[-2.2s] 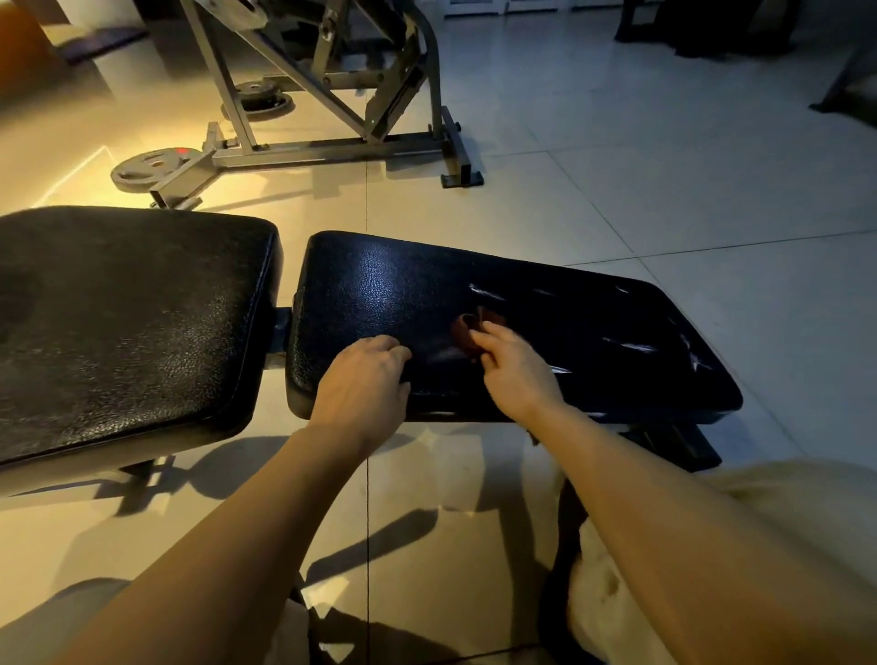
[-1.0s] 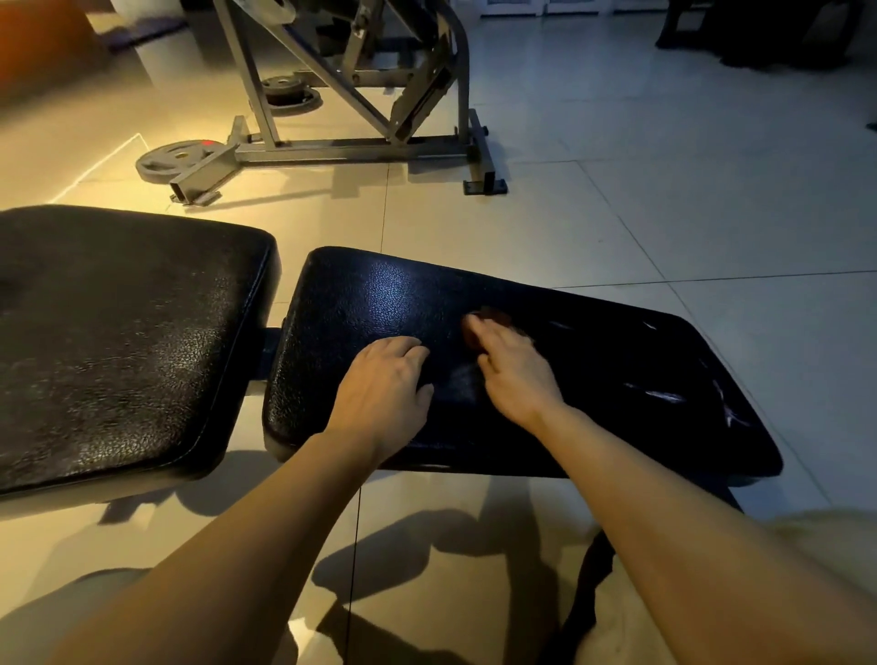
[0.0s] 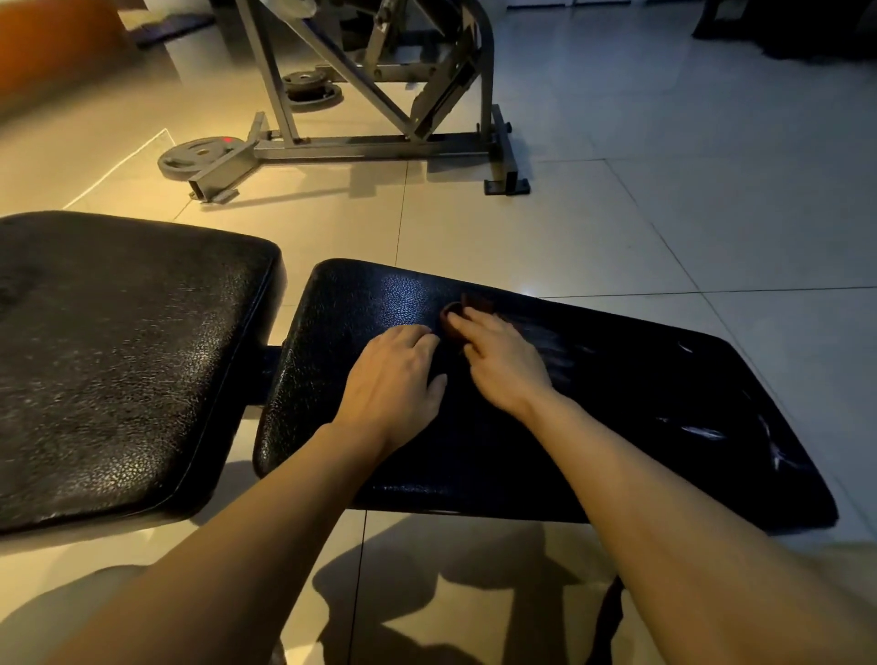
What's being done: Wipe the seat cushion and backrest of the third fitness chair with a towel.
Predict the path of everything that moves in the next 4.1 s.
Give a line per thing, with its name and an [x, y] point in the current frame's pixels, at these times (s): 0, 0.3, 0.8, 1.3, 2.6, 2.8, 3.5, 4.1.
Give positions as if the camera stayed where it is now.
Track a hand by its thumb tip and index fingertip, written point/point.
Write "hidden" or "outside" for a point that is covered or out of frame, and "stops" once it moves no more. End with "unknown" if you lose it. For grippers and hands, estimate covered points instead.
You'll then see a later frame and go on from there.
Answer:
small reddish-brown towel: [466, 314] [518, 310] [508, 290] [505, 288] [462, 308] [561, 325] [497, 352] [478, 394]
left hand: [443, 373]/[433, 337] [441, 369]/[424, 337] [444, 363]/[428, 332] [443, 360]/[428, 327] [447, 361]/[431, 330] [444, 375]/[436, 350] [472, 449]/[470, 405] [464, 470]/[469, 427]
right hand: [468, 341]/[450, 304] [524, 331]/[512, 302] [513, 309]/[501, 284] [508, 303]/[495, 279] [471, 339]/[449, 307] [570, 351]/[554, 322] [505, 379]/[487, 343] [492, 433]/[464, 387]

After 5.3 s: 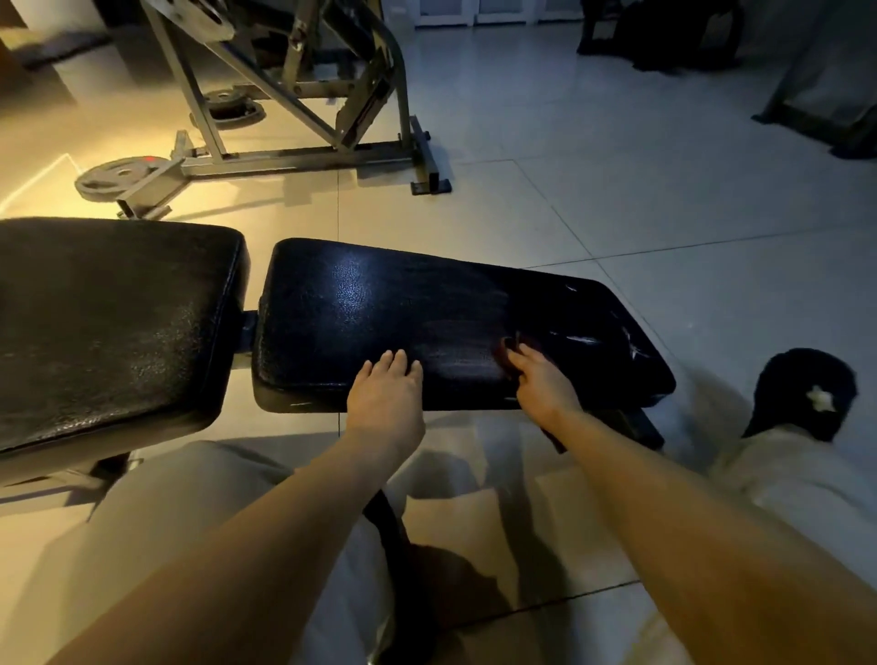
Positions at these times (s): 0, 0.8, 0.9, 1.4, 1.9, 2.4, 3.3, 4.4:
small reddish-brown towel: [511, 352] [480, 360] [509, 363] [519, 359] [491, 356] [472, 344] [521, 342] [526, 325]
left hand: [406, 396]/[416, 345] [411, 401]/[419, 348] [414, 401]/[418, 349] [429, 406]/[438, 348] [423, 404]/[430, 350] [419, 400]/[435, 343] [428, 403]/[437, 348] [468, 360]/[472, 336]
right hand: [524, 382]/[509, 346] [498, 389]/[479, 351] [520, 390]/[508, 352] [526, 388]/[517, 350] [484, 385]/[484, 345] [469, 364]/[464, 336] [516, 361]/[515, 335] [522, 345]/[513, 320]

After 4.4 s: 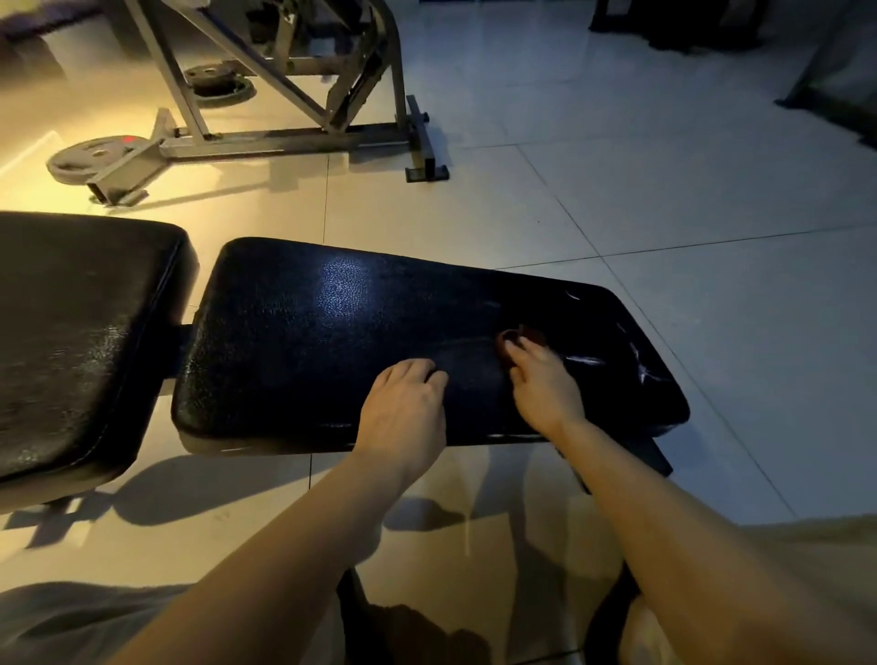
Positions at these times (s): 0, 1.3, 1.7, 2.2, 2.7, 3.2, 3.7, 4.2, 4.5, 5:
small reddish-brown towel: [518, 343] [443, 282] [463, 291] [432, 291] [462, 283] [473, 269] [492, 265] [506, 276] [453, 288] [366, 308]
left hand: [445, 392]/[451, 360] [430, 347]/[432, 303] [437, 350]/[433, 309] [425, 353]/[407, 318] [422, 354]/[413, 308] [433, 342]/[423, 299] [443, 338]/[429, 298] [450, 351]/[446, 318] [445, 365]/[442, 328] [391, 389]/[384, 356]
right hand: [513, 368]/[503, 336] [452, 304]/[439, 277] [468, 311]/[482, 283] [428, 317]/[422, 288] [465, 309]/[452, 288] [470, 294]/[457, 275] [501, 291]/[485, 270] [509, 304]/[496, 286] [475, 320]/[452, 300] [397, 345]/[364, 323]

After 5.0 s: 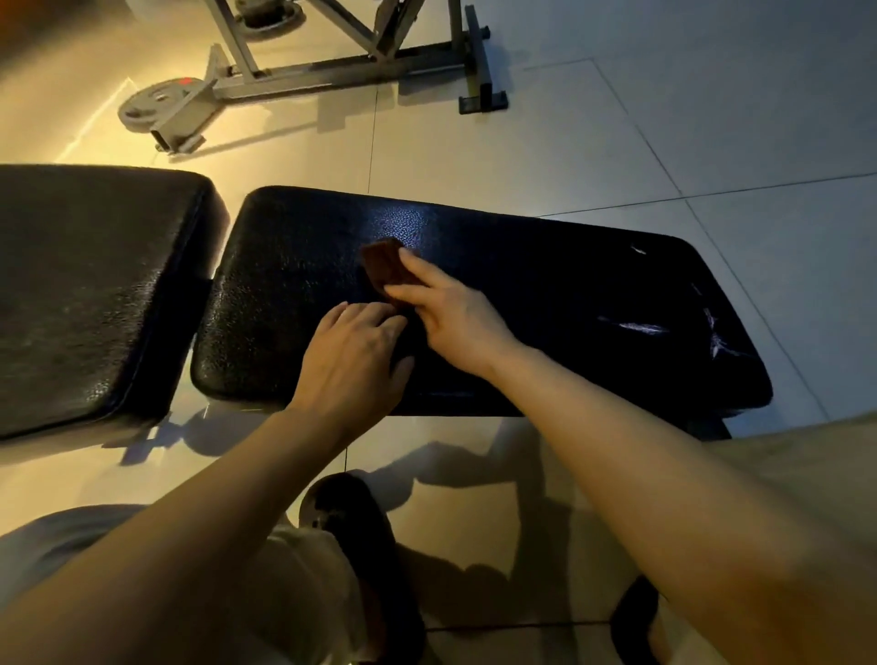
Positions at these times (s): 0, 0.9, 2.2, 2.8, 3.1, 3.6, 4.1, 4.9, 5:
small reddish-brown towel: [386, 267] [448, 320] [607, 344] [609, 294] [600, 316] [630, 317] [666, 328] [608, 329] [637, 340]
left hand: [408, 358]/[404, 321] [444, 411]/[441, 366] [544, 403]/[550, 363] [557, 372]/[561, 350] [560, 368]/[563, 349] stops
right hand: [420, 309]/[385, 284] [460, 376]/[439, 328] [627, 396]/[603, 351] [608, 334]/[594, 292] [597, 363]/[584, 308] [625, 350]/[614, 301] [667, 342]/[647, 304] [599, 364]/[589, 329] [635, 356]/[620, 323]

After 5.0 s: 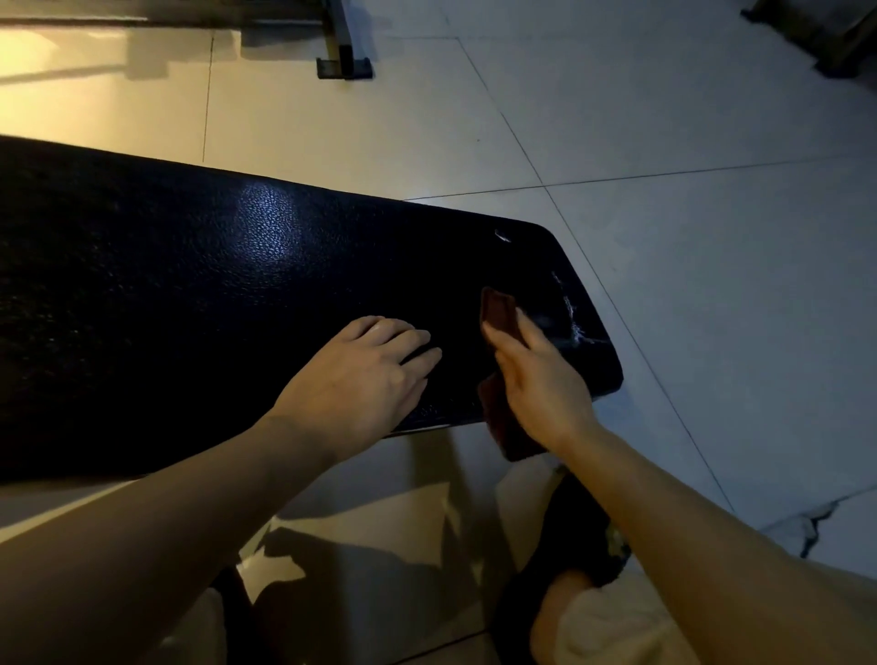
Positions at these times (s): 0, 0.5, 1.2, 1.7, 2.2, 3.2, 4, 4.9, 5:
small reddish-brown towel: [503, 336] [460, 332] [440, 294] [417, 296] [427, 292] [373, 203] [497, 226] [471, 246] [512, 252]
left hand: [422, 376]/[423, 355] [421, 376]/[423, 354] [423, 379]/[424, 350] [424, 376]/[418, 349] [421, 357]/[420, 324] [410, 285]/[395, 266] stops
right hand: [501, 353]/[485, 317] [474, 370]/[455, 321] [452, 345]/[430, 286] [440, 349]/[412, 298] [442, 346]/[415, 290] [389, 242]/[360, 202] [494, 258]/[489, 208] [486, 275]/[460, 236] [518, 269]/[500, 238]

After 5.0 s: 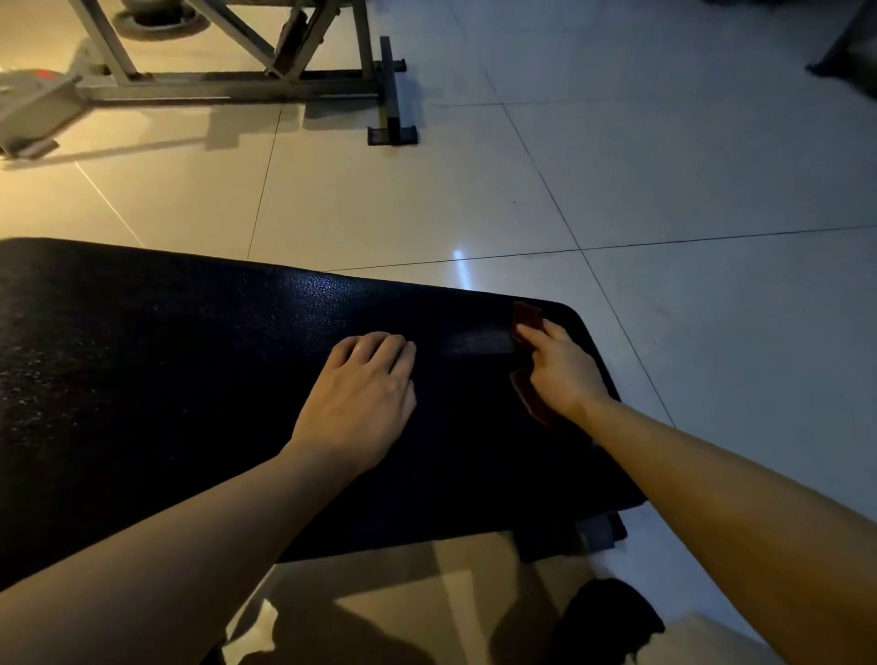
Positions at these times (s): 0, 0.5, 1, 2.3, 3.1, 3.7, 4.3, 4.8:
small reddish-brown towel: [529, 339] [534, 347] [540, 337] [375, 358] [538, 441] [555, 474] [549, 426] [541, 414]
left hand: [410, 379]/[399, 349] [408, 378]/[399, 352] [409, 378]/[400, 350] [400, 487]/[396, 422] [389, 512]/[398, 444] [500, 536]/[520, 483] [514, 501]/[533, 457] [507, 506]/[516, 467]
right hand: [535, 358]/[518, 323] [525, 351]/[525, 325] [536, 338]/[534, 313] [395, 406]/[368, 359] [524, 502]/[522, 433] [557, 520]/[544, 458] [548, 459]/[540, 417] [544, 449]/[529, 406]

